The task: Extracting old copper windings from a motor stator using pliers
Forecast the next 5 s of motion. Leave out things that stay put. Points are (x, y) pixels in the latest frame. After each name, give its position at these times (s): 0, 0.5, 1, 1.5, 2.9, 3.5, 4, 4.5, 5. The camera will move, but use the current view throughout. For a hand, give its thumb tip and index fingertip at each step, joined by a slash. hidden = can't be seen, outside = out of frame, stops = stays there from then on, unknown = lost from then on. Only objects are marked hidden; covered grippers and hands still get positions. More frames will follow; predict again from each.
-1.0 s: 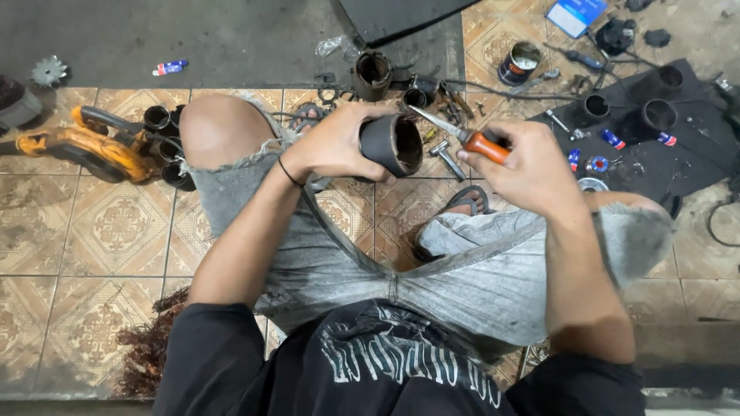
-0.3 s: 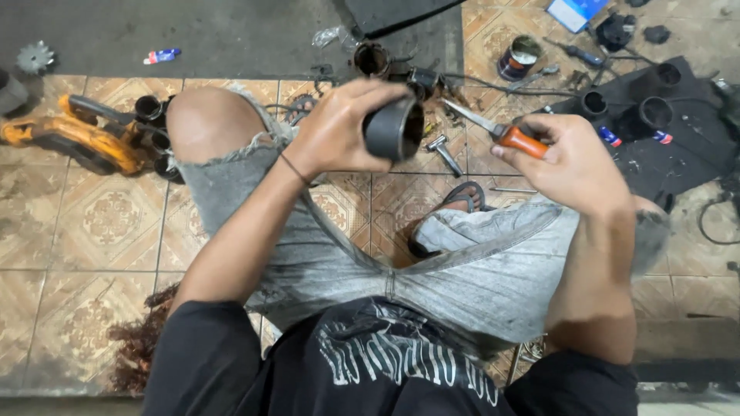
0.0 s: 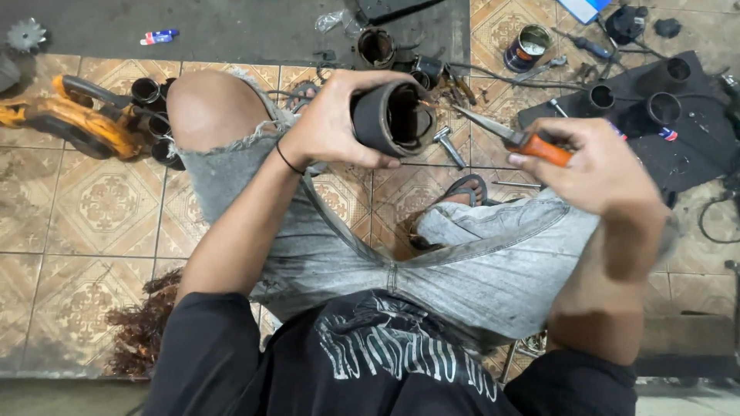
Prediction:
black cylindrical motor stator: (393, 119) (391, 104) (391, 84) (413, 81) (397, 53) (395, 48) (397, 49) (346, 25) (356, 42)
orange-handled needle-nose pliers: (520, 141) (478, 159) (466, 144) (459, 137) (436, 112) (431, 108) (424, 108) (414, 111) (389, 140)
left hand: (390, 170)/(416, 95) (399, 147)/(409, 63) (419, 126)/(390, 30) (449, 115)/(406, 38) (434, 77)/(396, 32) (428, 72)/(395, 37) (430, 71)/(397, 33) (334, 8)/outside (334, 14)/(334, 12)
right hand: (517, 165)/(518, 158) (491, 184)/(499, 168) (463, 164)/(467, 158) (443, 133)/(448, 100) (427, 97)/(439, 69) (423, 99)/(432, 74) (431, 88)/(426, 70) (405, 118)/(409, 124) (399, 154)/(400, 144)

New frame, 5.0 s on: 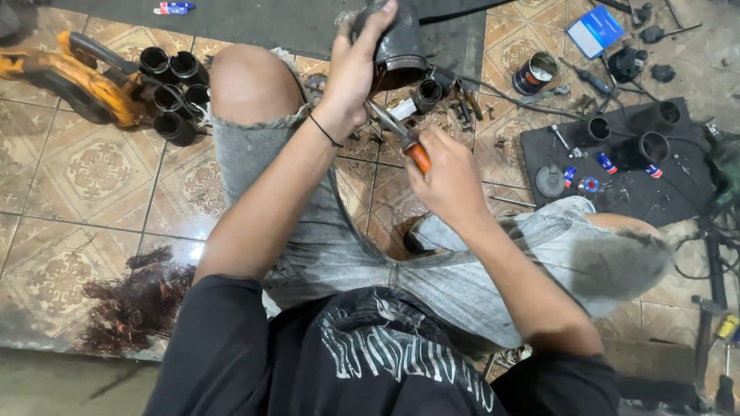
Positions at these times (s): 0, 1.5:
left hand: (383, 14)/(372, 11) (396, 26)/(393, 20)
right hand: (416, 158)/(419, 149) (423, 162)/(431, 169)

